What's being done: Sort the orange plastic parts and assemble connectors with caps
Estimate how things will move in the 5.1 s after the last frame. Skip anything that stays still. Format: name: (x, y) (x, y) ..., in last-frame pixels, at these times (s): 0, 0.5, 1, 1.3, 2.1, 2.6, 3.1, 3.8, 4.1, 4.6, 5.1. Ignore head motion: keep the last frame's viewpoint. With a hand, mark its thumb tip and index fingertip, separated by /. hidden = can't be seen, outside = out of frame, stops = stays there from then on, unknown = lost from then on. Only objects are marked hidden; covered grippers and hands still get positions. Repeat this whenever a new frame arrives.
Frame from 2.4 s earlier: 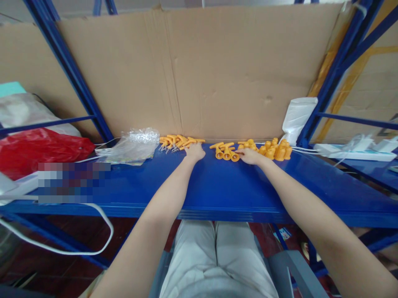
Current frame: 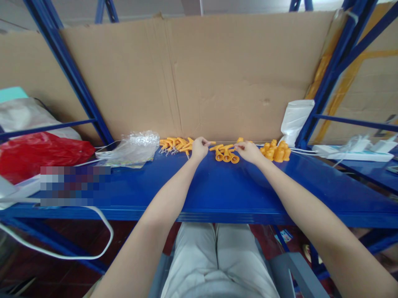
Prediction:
orange T-handle corkscrew: (208, 143) (216, 139) (225, 133) (226, 129) (210, 150) stops
orange plastic sleeve cap: (240, 142) (232, 140) hidden hidden (229, 143) (231, 143) (233, 143) (235, 142) stops
left hand: (209, 143)/(208, 145) (228, 145)/(228, 148) (231, 146)/(233, 150) (232, 147)/(234, 151) (212, 145)/(212, 142) (216, 155)/(213, 153) (213, 151)/(211, 150) (212, 151)/(210, 149) (213, 151)/(210, 150) (214, 151)/(211, 151) (216, 151)/(211, 152)
right hand: (235, 147)/(231, 147) (227, 138)/(225, 144) (229, 135)/(229, 144) (229, 141)/(228, 142) (226, 151)/(224, 154) (228, 148)/(226, 152) (229, 150)/(226, 150) (231, 148)/(229, 149) stops

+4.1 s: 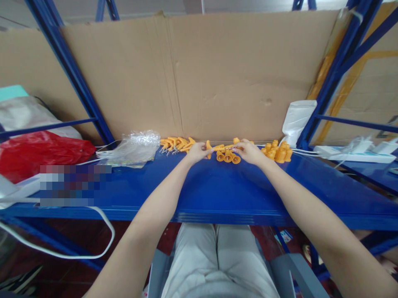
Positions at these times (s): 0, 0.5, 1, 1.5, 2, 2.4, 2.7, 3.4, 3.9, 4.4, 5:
orange plastic sleeve cap: (236, 142) (238, 142) (237, 142) (235, 142) (235, 142) (235, 143) (235, 144) (234, 149) stops
left hand: (214, 151)/(211, 150) (215, 151)/(212, 152) (217, 151)/(212, 152) (218, 152)/(210, 153) (221, 153)/(212, 153) (221, 151)/(213, 154) (216, 147)/(209, 147) (215, 148)/(208, 147) (219, 149)/(212, 148) (220, 148)/(211, 147) (219, 145)/(214, 147)

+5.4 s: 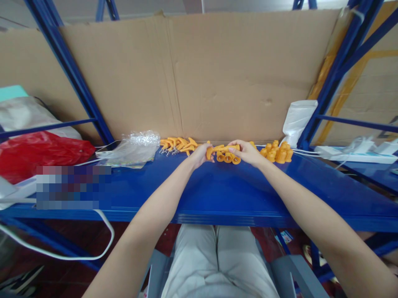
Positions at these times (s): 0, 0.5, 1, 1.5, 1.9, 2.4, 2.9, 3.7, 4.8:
left hand: (214, 143)/(214, 147) (218, 151)/(214, 150) (220, 152)/(216, 149) (216, 149)/(213, 148) stops
right hand: (226, 148)/(228, 148) (227, 149)/(228, 147) (228, 139)/(235, 150) (229, 140)/(233, 146) (229, 145)/(233, 149) (233, 137)/(236, 155) (233, 139)/(236, 154) (233, 144)/(232, 148) (235, 145)/(234, 149)

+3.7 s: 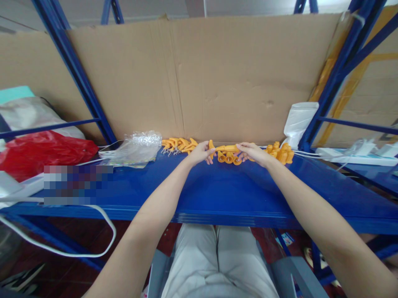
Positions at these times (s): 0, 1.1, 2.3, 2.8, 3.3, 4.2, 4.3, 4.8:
orange plastic sleeve cap: (231, 148) (230, 149) (228, 149) (219, 154) (215, 157) stops
left hand: (217, 150)/(213, 149) (217, 151)/(212, 150) (215, 147)/(210, 147) (207, 145)/(209, 145) (216, 159)/(220, 154) (218, 161)/(217, 155) (218, 160)/(217, 155) (196, 157)/(200, 154)
right hand: (234, 145)/(233, 149) (236, 146)/(235, 150) (233, 149)/(231, 148) (222, 156)/(221, 155) (222, 159)/(216, 158) (255, 154)/(252, 150) (253, 154)/(252, 150) (249, 156)/(250, 152)

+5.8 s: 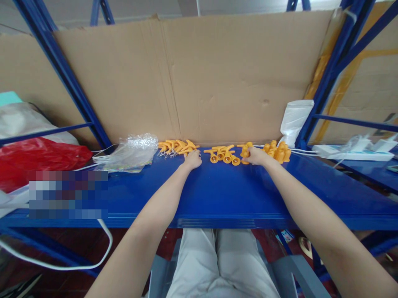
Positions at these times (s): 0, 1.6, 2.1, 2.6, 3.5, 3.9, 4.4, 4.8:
orange T-handle corkscrew: (195, 147) hidden hidden hidden (197, 157) (199, 156) (201, 155) (203, 156)
orange plastic sleeve cap: (246, 160) (244, 159) (244, 160) (244, 160) (244, 154) (239, 151) (234, 152) (231, 152)
left hand: (199, 158)/(202, 153) (205, 150)/(206, 150) (200, 154)/(200, 154) (206, 148)/(205, 144) (198, 153)/(195, 153) (201, 160)/(197, 154) (203, 158)/(199, 152) (206, 158)/(200, 152)
right hand: (244, 159)/(244, 157) (243, 160)/(242, 157) (242, 160)/(242, 157) (242, 160)/(242, 157) (241, 159)/(242, 156) (239, 155)/(235, 149) (235, 156)/(229, 150) (232, 155)/(227, 150)

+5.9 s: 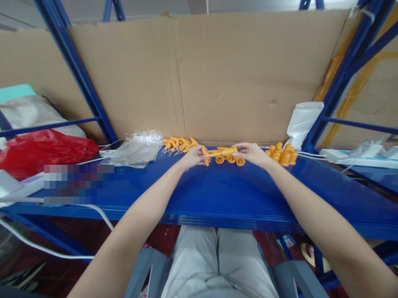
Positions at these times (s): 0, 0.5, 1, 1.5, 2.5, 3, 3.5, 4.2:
left hand: (211, 158)/(207, 153) (211, 159)/(206, 154) (213, 159)/(209, 154) (212, 157)/(208, 152) (209, 157)/(207, 153) (210, 150)/(209, 147) (210, 155)/(209, 152) (216, 155)/(209, 151)
right hand: (231, 155)/(230, 148) (229, 148)/(233, 154) (232, 140)/(238, 159) (229, 149)/(233, 154) (230, 154)/(229, 151) (230, 149)/(229, 149) (229, 151)/(228, 152) (229, 150)/(228, 152)

